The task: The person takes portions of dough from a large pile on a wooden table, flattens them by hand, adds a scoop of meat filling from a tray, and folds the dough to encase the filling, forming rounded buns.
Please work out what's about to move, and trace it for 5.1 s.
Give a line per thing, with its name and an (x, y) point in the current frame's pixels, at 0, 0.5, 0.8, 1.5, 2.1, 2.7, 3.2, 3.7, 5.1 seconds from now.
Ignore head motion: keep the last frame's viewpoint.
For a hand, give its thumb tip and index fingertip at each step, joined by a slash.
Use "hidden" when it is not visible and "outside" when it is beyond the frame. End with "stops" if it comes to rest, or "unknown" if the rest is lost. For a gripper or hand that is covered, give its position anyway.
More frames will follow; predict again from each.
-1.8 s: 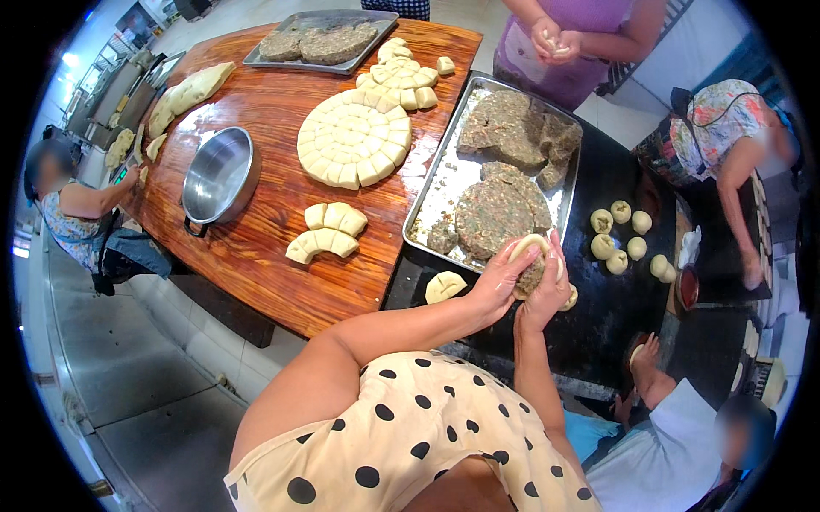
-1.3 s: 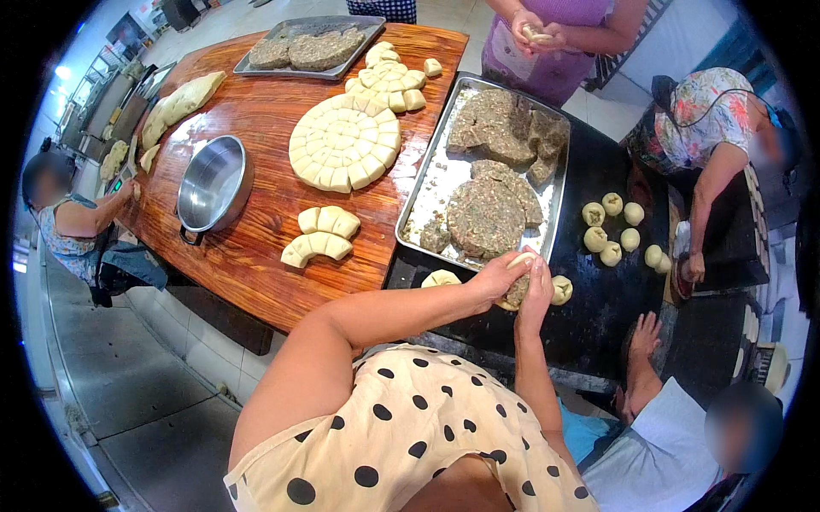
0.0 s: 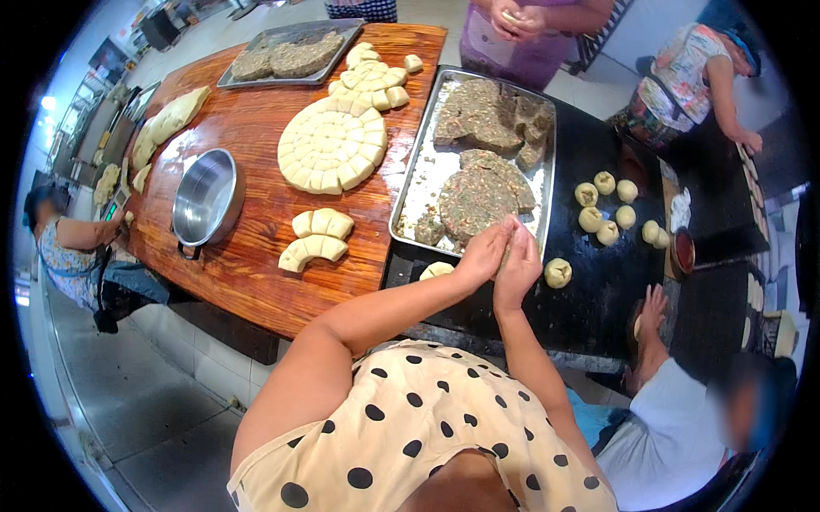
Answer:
dough bun with meat filling: (507, 253) (481, 269) (495, 254) (530, 254) (523, 261) (536, 273) (544, 299) (574, 303) (562, 311)
left hand: (506, 216)/(518, 228) (490, 219)/(497, 246) (499, 205)/(509, 231) (522, 204)/(536, 212) (539, 217)/(539, 228) (536, 251)/(547, 252) (558, 281)/(563, 269) (577, 268)/(581, 274) (564, 288)/(573, 279)
right hand: (526, 230)/(513, 220) (505, 238)/(500, 223) (524, 238)/(523, 220) (572, 248)/(551, 224) (497, 269)/(551, 222) (506, 282)/(572, 242) (521, 301)/(565, 271) (570, 298)/(593, 272) (537, 301)/(567, 281)

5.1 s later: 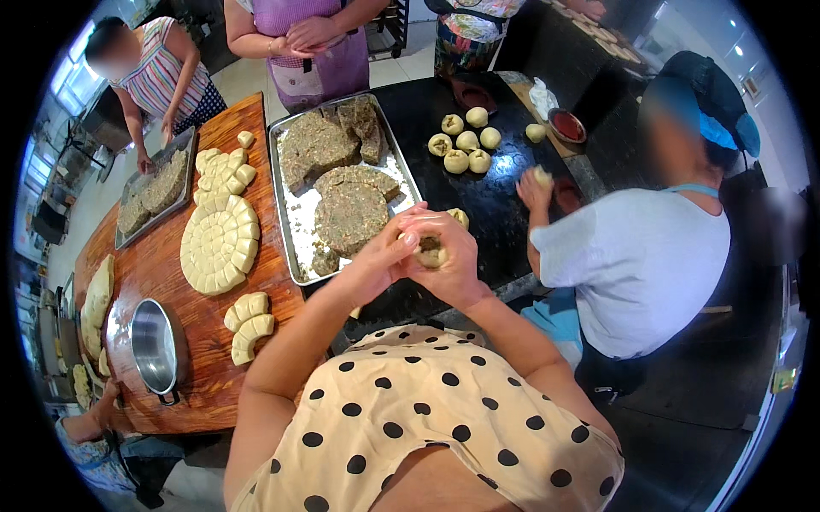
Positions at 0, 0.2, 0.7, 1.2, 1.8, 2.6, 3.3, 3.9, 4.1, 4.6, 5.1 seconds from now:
dough bun with meat filling: (430, 248) (421, 248) (418, 235) (394, 246) (390, 262) (397, 260) (461, 229) (503, 183) stops
pale dough piece: (359, 288) (359, 288) (359, 288) (359, 288) (359, 288) (359, 288) (359, 288) (359, 296) (371, 294) (439, 289) (443, 288)
left hand: (412, 229)/(426, 217) (404, 222)/(422, 214) (353, 190)/(401, 184) (381, 206)/(420, 200) (379, 197)/(424, 205) (393, 216)/(424, 220) (400, 253)/(411, 259) (362, 315)/(348, 285) (367, 313)/(362, 280) (378, 305)/(381, 281) (441, 300)/(443, 287)
right hand: (401, 255)/(408, 222) (407, 234)/(413, 196) (394, 236)/(401, 218) (371, 236)/(378, 227) (383, 249)/(376, 227) (399, 250)/(389, 235) (482, 205)/(462, 209) (471, 236)/(469, 225) (404, 302)/(393, 273) (436, 306)/(434, 280) (451, 260)/(471, 252)

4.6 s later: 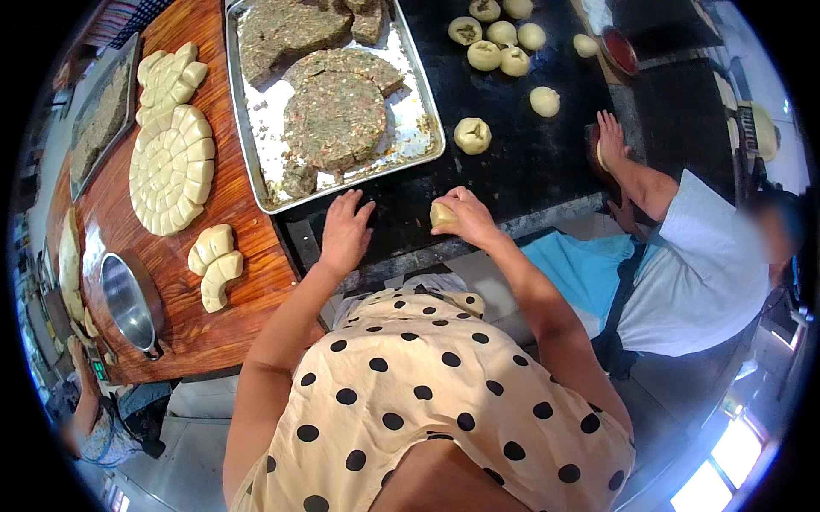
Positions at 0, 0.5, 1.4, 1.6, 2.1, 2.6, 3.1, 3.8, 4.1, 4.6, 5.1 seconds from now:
pale dough piece: (443, 214) (447, 211) (454, 208) (453, 207) (451, 204) (454, 205) (420, 202) (387, 209) (372, 183) (382, 140) (403, 151)
chunk of meat filling: hidden hidden hidden hidden hidden (389, 78) (389, 78) (396, 90) (402, 94) (385, 143) (396, 147)
left hand: (367, 230)/(372, 202) (442, 223)/(446, 207) (397, 246)/(400, 233) (400, 254)/(403, 243) (389, 252)/(393, 245) (410, 228)/(409, 218) (420, 205)/(430, 195) (386, 205)/(395, 194) (370, 179)/(376, 174) (367, 121)/(393, 119) (381, 124)/(395, 120)
right hand: (436, 233)/(437, 200) (461, 177)/(485, 168) (457, 160)/(493, 153) (451, 164)/(486, 154) (447, 185)/(474, 164) (463, 204)/(476, 197) (431, 123)/(430, 106) (399, 105)/(404, 67) (399, 108)/(403, 83) (379, 181)/(386, 131) (440, 137)/(430, 108)

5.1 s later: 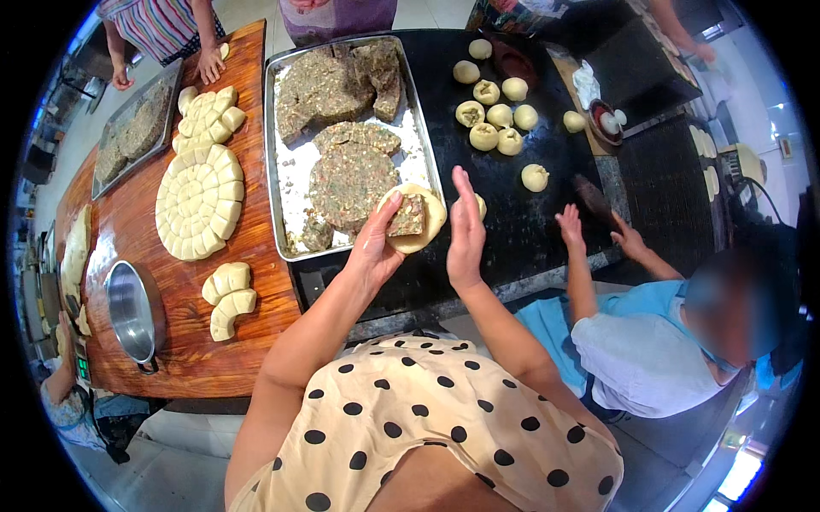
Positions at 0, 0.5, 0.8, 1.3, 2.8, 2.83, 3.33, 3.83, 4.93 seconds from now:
pale dough piece: (413, 218) (423, 232) (428, 238) (413, 241) (388, 242) (392, 241) (394, 245) (396, 249) (394, 231)
chunk of meat filling: (406, 215) (427, 237) (427, 241) (409, 236) hidden hidden hidden hidden hidden
left hand: (395, 195)/(407, 191) (415, 218)/(418, 206) (419, 220)/(421, 210) (400, 207)/(416, 206) (359, 210)/(378, 200) (360, 210)/(379, 201) (375, 204)/(387, 223) (361, 205)/(380, 199) (361, 199)/(384, 192)
right hand: (442, 208)/(435, 184) (452, 210)/(428, 201) (441, 216)/(430, 205) (426, 208)/(419, 195) (379, 229)/(377, 213) (379, 232)/(376, 213) (392, 236)/(384, 224) (389, 234)/(382, 211) (423, 210)/(414, 190)

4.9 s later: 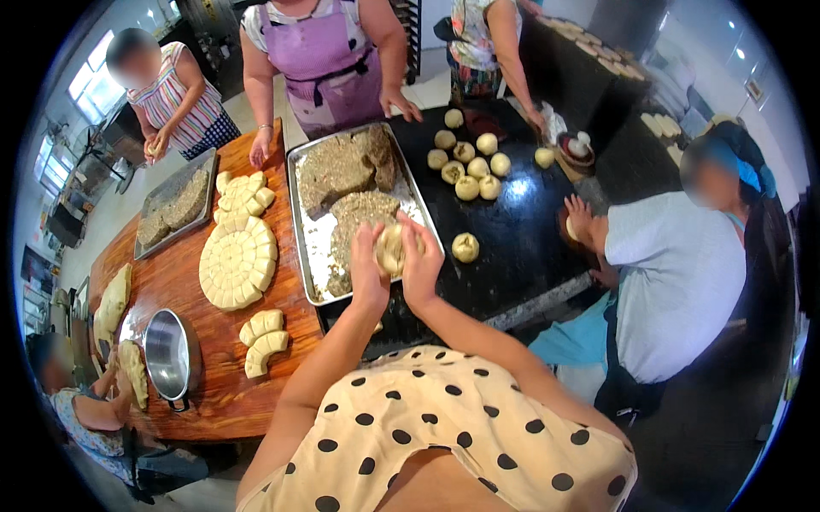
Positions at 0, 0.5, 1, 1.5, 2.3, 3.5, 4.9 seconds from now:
pale dough piece: (391, 250) (416, 242) (416, 243) (422, 262) (433, 259) (421, 269) (409, 265)
left hand: (364, 227)/(381, 223) (412, 227)/(416, 226) (394, 227)/(412, 223) (425, 255)/(428, 241) (431, 245)/(435, 236) (395, 224)/(434, 223) (399, 235)/(423, 236)
right hand: (409, 229)/(401, 218) (434, 216)/(412, 217) (398, 258)/(424, 206) (411, 285)/(424, 225) (425, 253)/(437, 210) (405, 265)/(413, 246) (393, 275)/(400, 226)

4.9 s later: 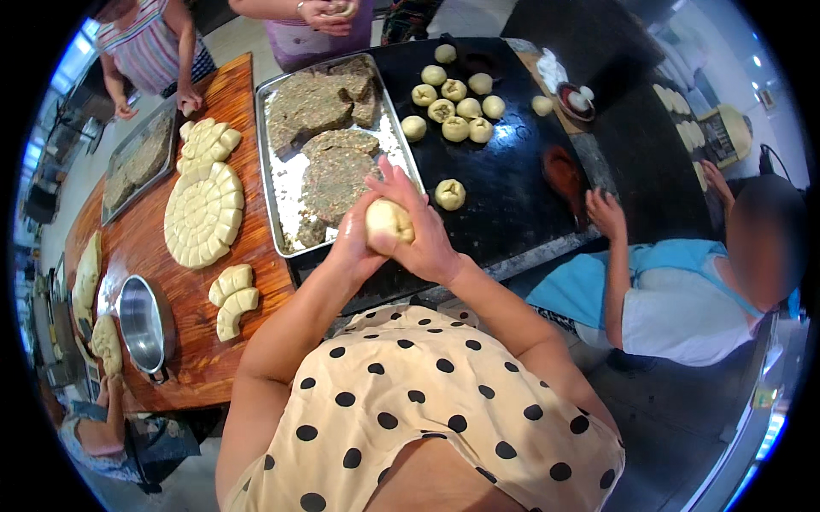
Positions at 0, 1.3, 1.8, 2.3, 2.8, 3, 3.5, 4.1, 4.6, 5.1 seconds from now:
pale dough piece: (388, 225) (399, 229) (393, 253) (402, 247) (478, 150) stops
pale dough piece: hidden (341, 269) (341, 269) (341, 269) (344, 273) (348, 276) (426, 259) (423, 258) (420, 258) (426, 251)
left hand: (376, 185)/(405, 187) (386, 192)/(414, 189) (386, 206)/(418, 206) (383, 214)/(412, 223) (351, 290)/(333, 270) (360, 291)/(343, 268) (435, 273)/(415, 270) (409, 283)/(411, 280) (382, 294)/(387, 295) (374, 312)/(377, 313)
right hand: (370, 240)/(379, 180) (388, 231)/(399, 184) (379, 240)/(377, 231) (407, 225)/(402, 225) (488, 141)/(492, 140) (473, 186)/(471, 179) (446, 242)/(450, 236) (423, 240)/(449, 223) (425, 229)/(452, 215) (414, 239)/(436, 219)

